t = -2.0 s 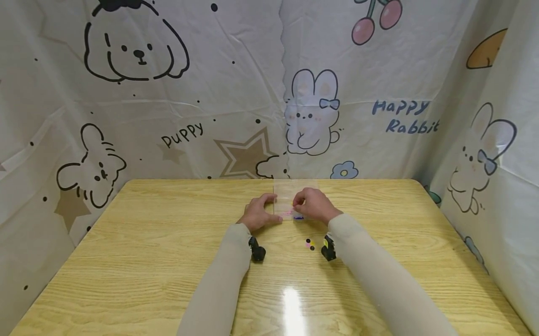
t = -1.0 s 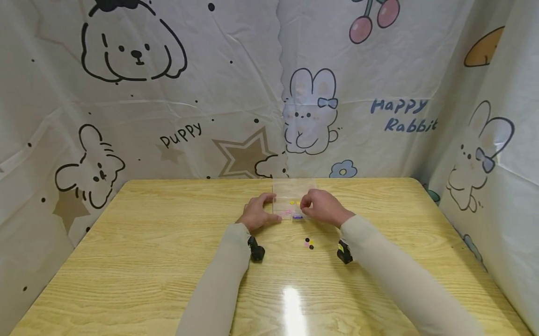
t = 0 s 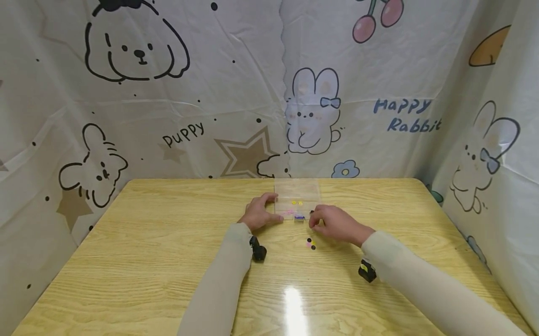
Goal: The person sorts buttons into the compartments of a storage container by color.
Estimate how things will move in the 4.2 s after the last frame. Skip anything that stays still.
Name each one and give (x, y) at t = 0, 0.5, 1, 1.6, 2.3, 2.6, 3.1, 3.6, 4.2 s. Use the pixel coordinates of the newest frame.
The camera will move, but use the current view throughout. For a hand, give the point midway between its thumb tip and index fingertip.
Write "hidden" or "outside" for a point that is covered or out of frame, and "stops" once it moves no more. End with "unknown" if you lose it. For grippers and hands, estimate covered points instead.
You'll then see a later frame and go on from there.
black button: (309, 240) (309, 240) (308, 239) (309, 239) (309, 239) (310, 239) (310, 235) (313, 221) (314, 207)
right hand: (310, 227) (307, 235) (306, 237) (305, 238) (308, 236) (308, 237) (309, 233) (313, 219) (313, 206)

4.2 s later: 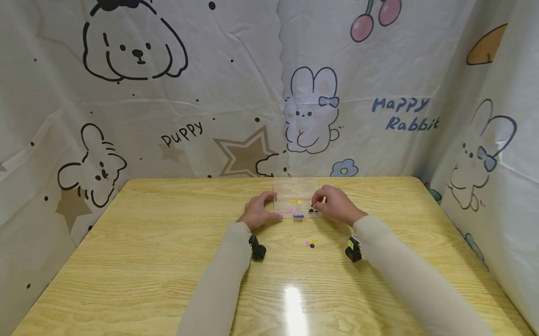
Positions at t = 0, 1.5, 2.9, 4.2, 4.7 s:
right hand: (312, 205) (313, 206) (313, 213) (305, 239) (305, 240)

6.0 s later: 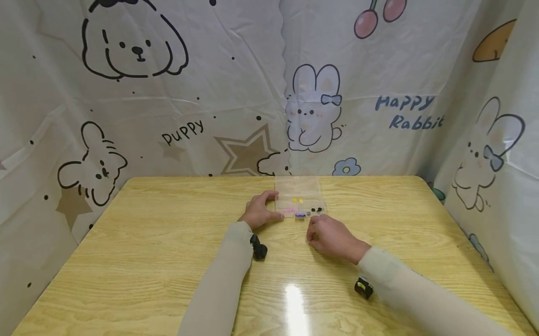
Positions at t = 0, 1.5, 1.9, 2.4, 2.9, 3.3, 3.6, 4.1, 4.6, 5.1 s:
pink button: (308, 243) (312, 214) (311, 204) (298, 202) (290, 206) stops
right hand: (308, 240) (311, 214) (309, 204) (297, 202) (290, 204) (289, 205) (289, 206) (289, 207) (291, 205) (299, 207)

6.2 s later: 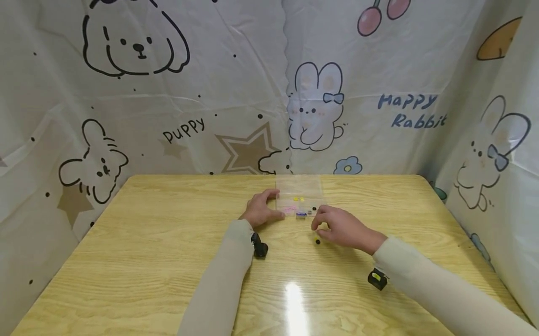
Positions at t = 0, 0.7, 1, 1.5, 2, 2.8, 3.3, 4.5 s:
black button: (318, 242) (318, 242) (318, 243) (318, 243) (318, 243) (319, 242) (320, 227) (315, 201)
right hand: (314, 230) (318, 239) (317, 240) (317, 241) (318, 241) (317, 240) (320, 226) (316, 201)

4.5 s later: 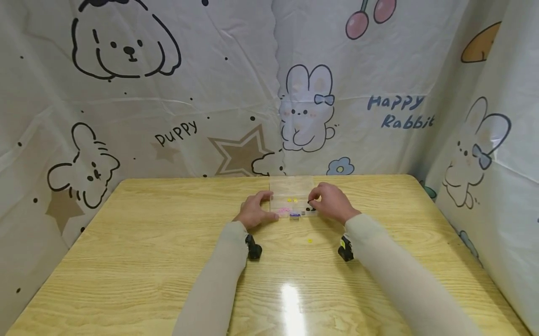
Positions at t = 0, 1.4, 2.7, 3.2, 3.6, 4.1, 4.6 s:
right hand: (309, 202) (303, 204) (309, 209) (309, 227) (309, 235) stops

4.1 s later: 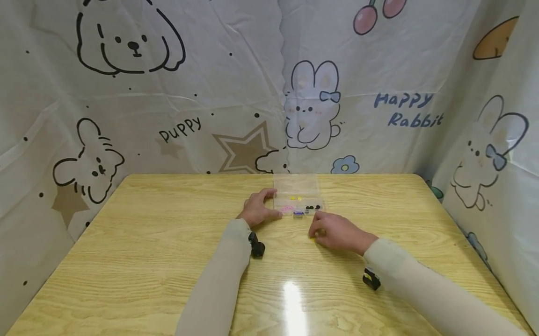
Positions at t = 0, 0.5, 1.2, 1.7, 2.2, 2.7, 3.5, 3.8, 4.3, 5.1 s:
yellow button: (313, 238) (313, 238) (313, 239) (314, 238) (313, 228) (314, 211) (306, 193) (301, 195) stops
right hand: (311, 237) (311, 237) (313, 237) (313, 237) (313, 225) (312, 209) (305, 193) (300, 194) stops

